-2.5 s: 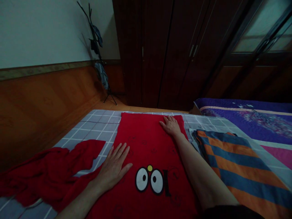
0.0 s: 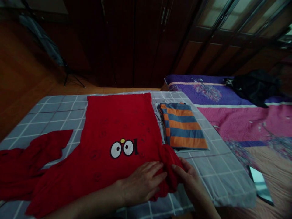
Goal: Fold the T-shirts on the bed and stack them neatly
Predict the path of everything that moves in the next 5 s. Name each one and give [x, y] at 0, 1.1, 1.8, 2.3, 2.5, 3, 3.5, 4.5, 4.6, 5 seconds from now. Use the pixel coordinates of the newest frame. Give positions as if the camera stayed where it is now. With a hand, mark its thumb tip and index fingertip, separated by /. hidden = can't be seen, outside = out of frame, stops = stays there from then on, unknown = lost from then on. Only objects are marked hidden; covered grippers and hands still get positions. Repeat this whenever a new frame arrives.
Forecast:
left hand: [158, 190]/[167, 175] [154, 188]/[164, 177] [161, 166]/[170, 152] [168, 155]/[161, 137] [158, 149]/[163, 139] [159, 144]/[162, 143] [157, 145]/[167, 140] [62, 165]/[65, 152] [41, 183]/[43, 174] [22, 193]/[25, 201]
right hand: [173, 163]/[171, 160] [173, 157]/[169, 159] [173, 158]/[173, 148] [159, 182]/[151, 165] [160, 183]/[153, 169] [172, 186]/[166, 183] [176, 188]/[170, 184] unknown

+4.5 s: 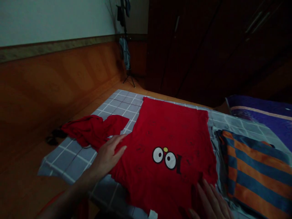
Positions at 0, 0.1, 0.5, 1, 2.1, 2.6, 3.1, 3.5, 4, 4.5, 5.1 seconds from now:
red T-shirt with cartoon eyes: [167, 152] [167, 152] [165, 151] [165, 151] [168, 153] [171, 153] [171, 153] [169, 152] [170, 154] [173, 154] [176, 157]
left hand: [125, 145]/[127, 136] [110, 150]/[110, 144] [101, 149]/[99, 155] [97, 146]/[98, 146] [106, 148]/[104, 148] [110, 150]/[112, 145] [122, 172]/[132, 159] [104, 178]/[112, 174] [115, 160]/[114, 164] [132, 132]/[132, 130] [134, 131]/[139, 123]

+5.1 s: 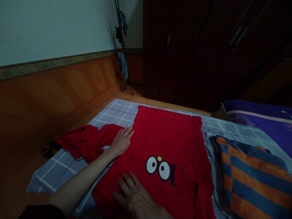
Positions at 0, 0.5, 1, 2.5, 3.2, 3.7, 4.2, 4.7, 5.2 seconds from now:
red T-shirt with cartoon eyes: [162, 159] [162, 159] [162, 159] [154, 186] [157, 156] [159, 153] stops
left hand: [128, 139]/[133, 131] [129, 151]/[132, 142] unknown
right hand: [115, 217]/[115, 195] outside/[121, 192] outside outside [198, 140]/[195, 139] [159, 143]/[160, 133] [177, 142]/[184, 134] [167, 140]/[171, 131] [166, 139]/[172, 130]

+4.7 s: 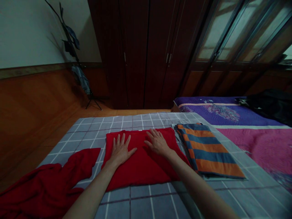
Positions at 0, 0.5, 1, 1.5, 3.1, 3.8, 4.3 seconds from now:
left hand: [136, 148]/[130, 136] [136, 149]/[130, 136] [135, 148]/[129, 136] [124, 174]/[126, 156] [154, 168]/[154, 150] [122, 166]/[124, 156] [118, 161]/[119, 153]
right hand: [146, 141]/[148, 133] [146, 141]/[148, 131] [164, 148]/[166, 138] [163, 148]/[165, 138] [204, 180]/[197, 176] [185, 169]/[187, 167] [175, 157]/[178, 152]

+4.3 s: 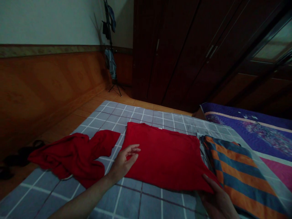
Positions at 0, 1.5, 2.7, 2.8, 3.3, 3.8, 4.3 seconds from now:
red T-shirt with cartoon eyes: [162, 156] [139, 149] [157, 175] stops
left hand: [137, 154]/[139, 146] [127, 142]/[124, 134] [175, 167]/[178, 156] [175, 167]/[177, 154] [165, 144]/[167, 137] [163, 138]/[162, 139] [162, 133]/[161, 135]
right hand: [200, 174]/[202, 169] [147, 185]/[140, 170] outside/[147, 199] outside/[146, 197] [153, 216]/[144, 199] stops

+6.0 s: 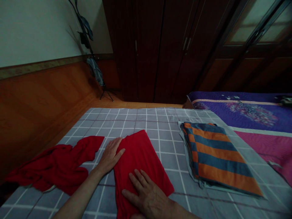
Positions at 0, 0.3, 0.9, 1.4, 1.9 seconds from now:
red T-shirt with cartoon eyes: [139, 167] [139, 167] [134, 170] [184, 163] [218, 158]
left hand: [123, 149]/[123, 139] [120, 146]/[119, 139] [121, 146]/[117, 147] [156, 130]/[149, 128] [196, 132]/[195, 126]
right hand: outside/[122, 193] [156, 170]/[155, 156] [160, 180]/[159, 179] [230, 183]/[227, 178] [259, 176]/[253, 175]

